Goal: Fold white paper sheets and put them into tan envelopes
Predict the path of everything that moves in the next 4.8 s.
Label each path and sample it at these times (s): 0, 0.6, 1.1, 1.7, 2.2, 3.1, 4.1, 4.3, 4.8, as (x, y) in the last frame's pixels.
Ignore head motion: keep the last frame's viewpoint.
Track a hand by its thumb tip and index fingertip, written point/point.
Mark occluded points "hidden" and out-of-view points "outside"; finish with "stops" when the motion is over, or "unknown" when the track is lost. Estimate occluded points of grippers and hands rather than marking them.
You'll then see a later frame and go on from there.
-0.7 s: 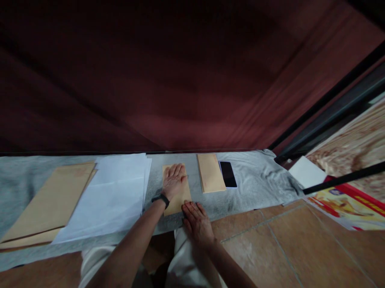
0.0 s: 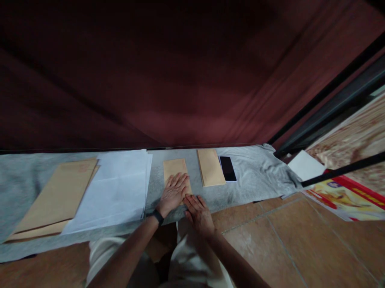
small tan envelope: (176, 176) (177, 180) (177, 180) (176, 179) (176, 180) (180, 185) (181, 184) (185, 177) (191, 181)
left hand: (186, 189)/(189, 178) (181, 209)/(187, 196) (174, 208)/(182, 198) (179, 202)/(185, 195) (171, 200)/(165, 204) (175, 204)/(172, 207) unknown
right hand: (186, 212)/(183, 200) (193, 211)/(189, 199) (195, 208)/(192, 197) (194, 200)/(191, 193) (184, 203)/(181, 201) (194, 202)/(192, 197) (188, 214)/(183, 200) (191, 204)/(186, 194) (201, 200)/(205, 204)

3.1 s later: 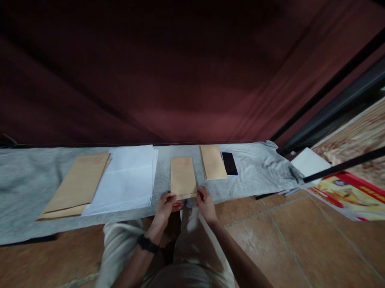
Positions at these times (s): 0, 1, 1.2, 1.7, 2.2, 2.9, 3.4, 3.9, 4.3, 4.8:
small tan envelope: (183, 178) (185, 176) (189, 169) (194, 173) (193, 176) (196, 176) (195, 177) (193, 174) (189, 176) (188, 170)
right hand: (197, 193)/(195, 189) (191, 204)/(187, 191) (194, 194)/(189, 185) (203, 191)/(207, 195) stops

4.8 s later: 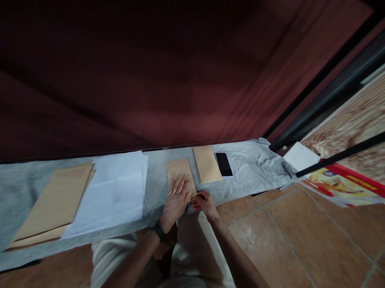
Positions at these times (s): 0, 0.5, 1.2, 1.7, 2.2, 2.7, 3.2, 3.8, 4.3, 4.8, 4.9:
small tan envelope: (180, 175) (182, 180) (180, 180) (204, 163) (208, 164) stops
white paper sheet: (109, 193) (109, 193) (109, 193) (109, 193) (109, 193) (109, 190) (116, 191) (150, 202) (156, 199) (171, 191) (171, 191)
left hand: (188, 193)/(188, 182) (188, 180)/(190, 171) (177, 197)/(174, 185) (176, 202)/(175, 190) (178, 204)/(180, 195) (148, 207)/(132, 198) (138, 215)/(139, 207) (183, 217)/(190, 208) unknown
right hand: (193, 195)/(195, 196) (192, 196)/(196, 196) (195, 196)/(197, 197) (214, 178)/(215, 180) (220, 176)/(221, 177) (210, 189)/(209, 184) (203, 193)/(198, 189) (184, 197)/(186, 197) (184, 197)/(185, 196) (194, 196)/(195, 194) (194, 196)/(194, 195)

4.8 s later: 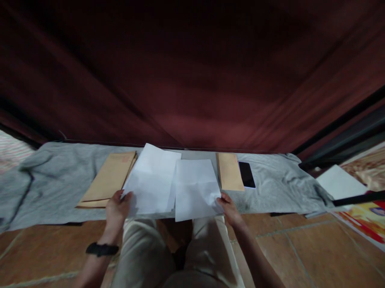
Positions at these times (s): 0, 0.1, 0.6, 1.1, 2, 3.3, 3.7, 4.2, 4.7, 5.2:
white paper sheet: (197, 188) (196, 189) (195, 186) (198, 182) (197, 182) (199, 192) (199, 184) (197, 179) stops
left hand: (130, 194)/(127, 194) (127, 190)/(125, 189) (138, 196)/(129, 187) (193, 211)/(199, 198) (192, 190)/(194, 178) (179, 224)/(190, 219) (177, 196)/(180, 194) (178, 189)/(178, 193) (178, 187)/(178, 188) (178, 185)/(177, 183)
right hand: (216, 198)/(216, 197) (216, 198)/(215, 197) (216, 195)/(215, 191) (217, 198)/(218, 189) (193, 190)/(191, 179) (217, 216)/(210, 207) (218, 196)/(216, 199) (216, 188)/(218, 179) (208, 191)/(207, 183) (193, 187)/(195, 177)

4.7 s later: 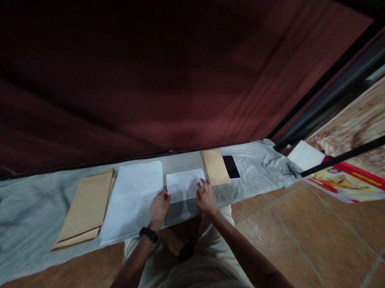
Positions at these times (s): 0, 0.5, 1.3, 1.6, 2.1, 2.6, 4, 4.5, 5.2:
white paper sheet: (186, 185) (186, 185) (187, 184) (187, 185) (187, 186) (186, 185) (186, 185) (186, 185) (190, 171)
left hand: (169, 196)/(169, 197) (168, 195)/(167, 192) (184, 186)/(180, 176) (180, 187)/(174, 177) (190, 183)/(186, 173) (179, 186)/(175, 177) (174, 192)/(168, 187) (173, 193)/(171, 195) (171, 186)/(170, 184)
right hand: (198, 192)/(196, 184) (184, 192)/(184, 182) (186, 184)/(186, 174) (191, 183)/(194, 172) (193, 183)/(195, 173) (184, 185)/(184, 175) (194, 193)/(200, 182) (194, 193)/(200, 181) (201, 180)/(194, 174)

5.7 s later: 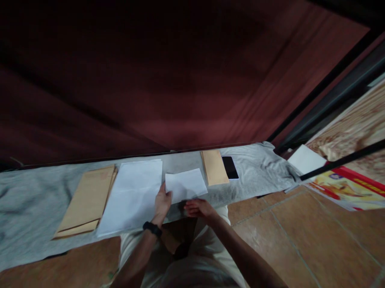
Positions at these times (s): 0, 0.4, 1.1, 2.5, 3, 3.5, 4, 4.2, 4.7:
white paper sheet: (185, 185) (185, 185) (184, 184) (185, 184) (184, 185) (185, 184) (184, 185) (184, 185) (185, 168)
left hand: (170, 192)/(168, 181) (168, 191)/(167, 180) (185, 187)/(185, 176) (186, 191)/(183, 179) (187, 187)/(187, 177) (180, 187)/(175, 177) (188, 206)/(188, 193) (188, 208)/(188, 195) (179, 203)/(172, 189)
right hand: (192, 196)/(186, 203) (187, 191)/(185, 181) (183, 184)/(182, 174) (196, 199)/(200, 187) (189, 193)/(189, 183) (195, 198)/(200, 186) (204, 194)/(204, 186) (202, 192)/(205, 185) (203, 178)/(200, 178)

